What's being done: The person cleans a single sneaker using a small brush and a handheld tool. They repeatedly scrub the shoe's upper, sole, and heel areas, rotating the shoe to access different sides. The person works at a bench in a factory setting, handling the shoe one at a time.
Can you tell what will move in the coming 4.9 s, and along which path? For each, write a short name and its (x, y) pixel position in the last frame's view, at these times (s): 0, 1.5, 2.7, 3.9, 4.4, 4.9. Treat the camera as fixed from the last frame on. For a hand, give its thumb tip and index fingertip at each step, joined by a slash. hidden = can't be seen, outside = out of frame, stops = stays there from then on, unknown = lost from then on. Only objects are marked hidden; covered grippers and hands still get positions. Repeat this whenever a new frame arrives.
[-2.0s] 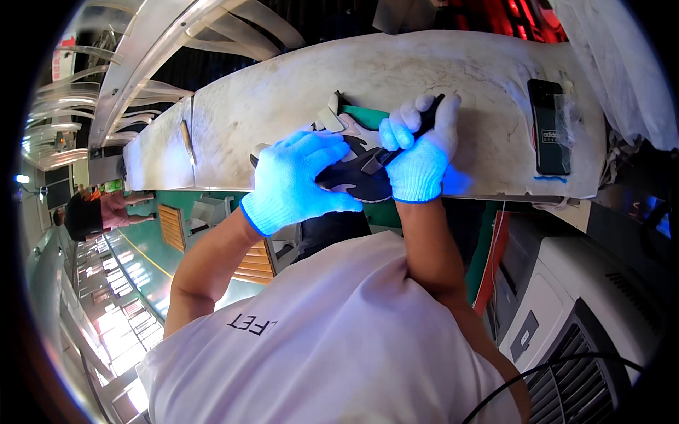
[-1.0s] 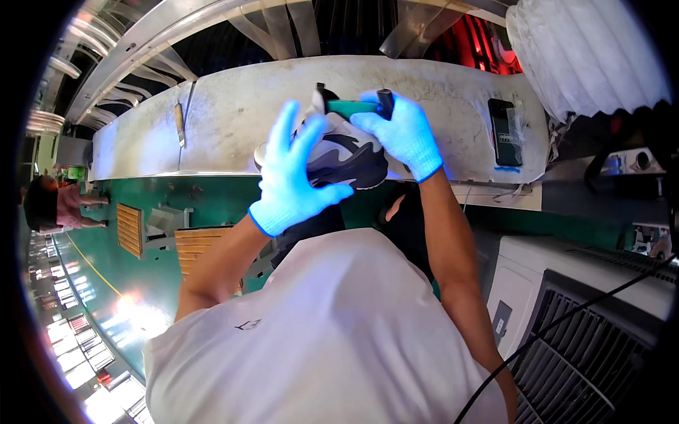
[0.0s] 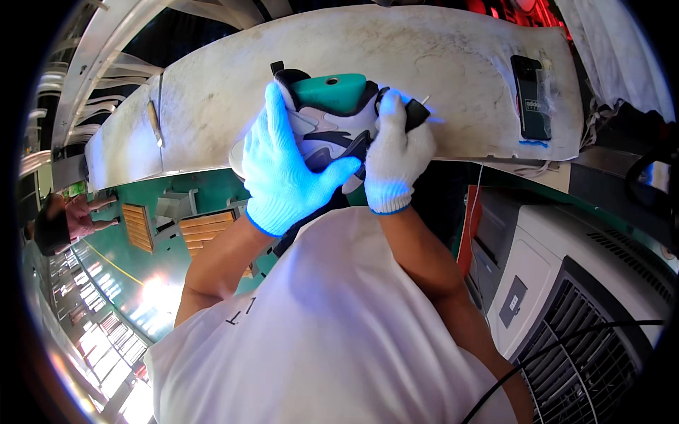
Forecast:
white and black sneaker on green last: (324, 127) (320, 159) (319, 160) (310, 156) (321, 82) (332, 62)
black-handled hand tool: (412, 117) (392, 139) (387, 102) (408, 93) (413, 124) (392, 118)
left hand: (350, 161)/(273, 83) (346, 180)/(280, 128) (313, 178)/(298, 167) (324, 181)/(305, 157) (320, 101)/(266, 53) (325, 105)/(309, 48)
right hand: (388, 94)/(378, 104) (365, 100)/(365, 117) (361, 86)/(348, 93) (379, 52)/(376, 72) (378, 89)/(394, 87) (364, 111)/(383, 98)

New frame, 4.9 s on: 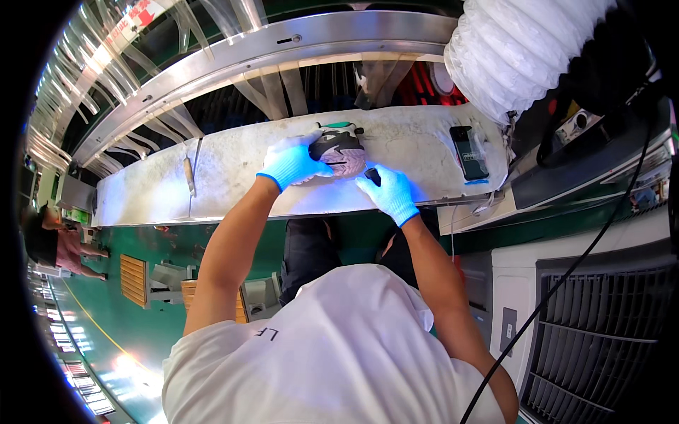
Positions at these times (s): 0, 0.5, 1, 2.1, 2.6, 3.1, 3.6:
white and black sneaker on green last: (333, 149) (335, 151) (334, 166) (296, 202) (406, 16) outside outside
black-handled hand tool: (375, 178) (372, 175) hidden (415, 176) stops
left hand: (331, 174)/(320, 138) (328, 174)/(319, 137) (330, 190)/(318, 152) (316, 243)/(280, 213) (301, 194)/(281, 169) (302, 183)/(291, 172) (301, 184)/(290, 174)
right hand: (356, 181)/(368, 174) (356, 179)/(368, 175) (402, 151)/(411, 147) (298, 242)/(310, 203) (417, 68)/(418, 50) outside outside

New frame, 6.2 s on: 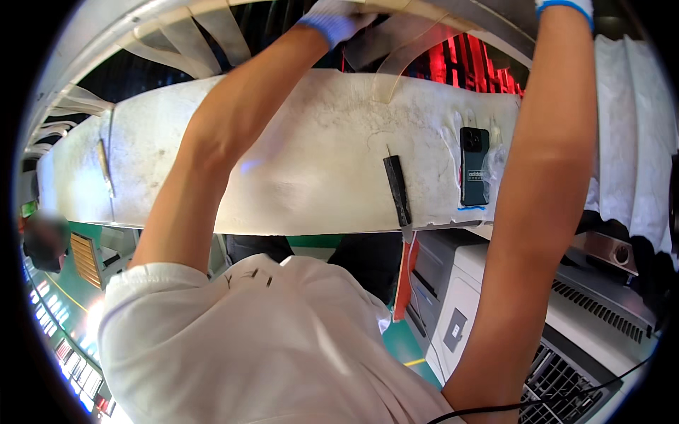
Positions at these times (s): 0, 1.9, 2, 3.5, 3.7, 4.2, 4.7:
white and pink sneaker upper on green last: hidden (298, 266) (297, 267) (308, 299) (304, 302) (295, 307) (292, 283)
black shoe sole with pink tread: hidden (333, 311) (334, 309) (334, 342) (319, 345) (298, 354) (284, 333)
left hand: (379, 3)/outside (320, 285)/(300, 270) (319, 287)/(297, 278) (327, 351)/(299, 338) (309, 363)/(311, 321) (300, 358)/(293, 314) (282, 341)/(275, 303)

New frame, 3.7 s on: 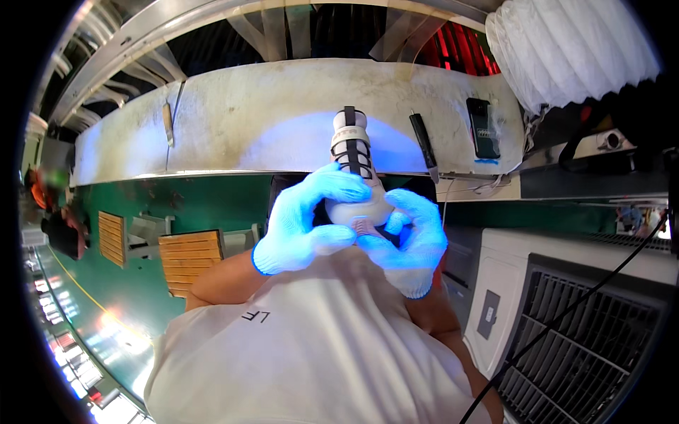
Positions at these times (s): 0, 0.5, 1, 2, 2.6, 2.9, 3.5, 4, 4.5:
white and pink sneaker upper on green last: (354, 172) (349, 167) (346, 158) (325, 161) (316, 150) (315, 146) (313, 142) (307, 130) (329, 131)
black shoe sole with pink tread: (363, 228) (343, 229) (331, 213) (320, 207) (308, 189) (309, 185) (305, 179) (286, 165) (313, 157)
left hand: (353, 236)/(359, 191) (343, 241)/(342, 192) (328, 223)/(327, 183) (302, 205)/(298, 166) (299, 197)/(289, 156) (291, 186)/(281, 148) (284, 188)/(274, 147) (296, 158)/(273, 136) (306, 173)/(306, 119)
right hand: (353, 230)/(387, 197) (324, 233)/(360, 177) (312, 220)/(349, 178) (304, 218)/(337, 182) (293, 202)/(322, 158) (298, 198)/(335, 156) (299, 189)/(330, 144) (283, 175)/(311, 123) (304, 176)/(349, 126)

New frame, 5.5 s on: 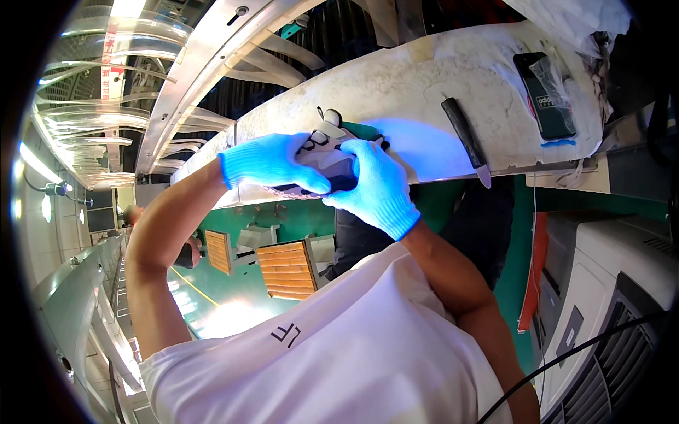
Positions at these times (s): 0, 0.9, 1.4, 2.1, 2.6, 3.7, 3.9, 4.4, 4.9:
white and pink sneaker upper on green last: (331, 151) (376, 136) (379, 177) (341, 214) (387, 205) (388, 213) (380, 206) (399, 190) (383, 145)
black shoe sole with pink tread: (331, 182) (371, 181) (402, 214) (330, 245) (385, 294) (371, 250) (363, 256) (384, 260) (394, 188)
left hand: (324, 193)/(314, 159) (348, 233)/(368, 193) (411, 235)/(399, 207) (339, 298)/(328, 283) (383, 302)/(379, 278) (386, 260)/(373, 222) (381, 269)/(367, 242) (392, 274)/(394, 228) (404, 215)/(409, 161)
right hand: (328, 196)/(346, 147) (389, 208)/(417, 159) (345, 270)/(393, 156) (316, 295)/(322, 236) (370, 317)/(380, 266) (362, 284)/(343, 260) (359, 286)/(333, 255) (383, 294)/(386, 254) (413, 209)/(426, 162)

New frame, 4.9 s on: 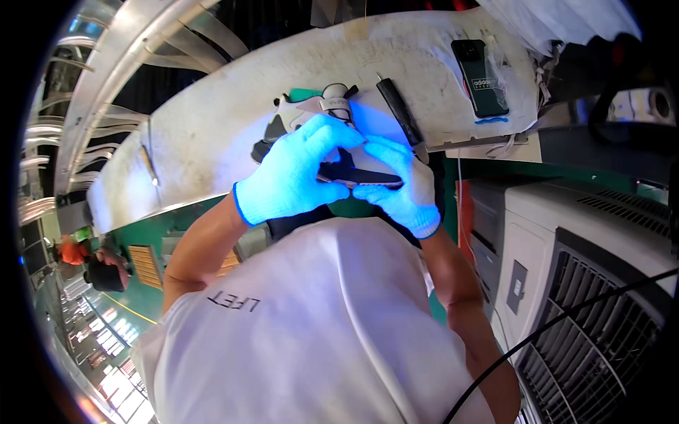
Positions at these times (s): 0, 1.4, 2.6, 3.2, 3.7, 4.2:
white and pink sneaker upper on green last: (324, 127) (328, 121) (318, 120) (320, 100) (325, 115) (330, 141)
black shoe sole with pink tread: (337, 172) (346, 158) (324, 158) (355, 99) (393, 106) (387, 134)
left hand: (352, 198)/(354, 142) (339, 183)/(328, 147) (275, 137)/(273, 101) (294, 166)/(282, 95) (315, 171)/(298, 96) (318, 191)/(307, 111)
right hand: (355, 190)/(367, 143) (349, 176)/(370, 157) (369, 139)/(389, 111) (398, 47)/(376, 41) (404, 152)/(382, 52) (380, 195)/(375, 70)

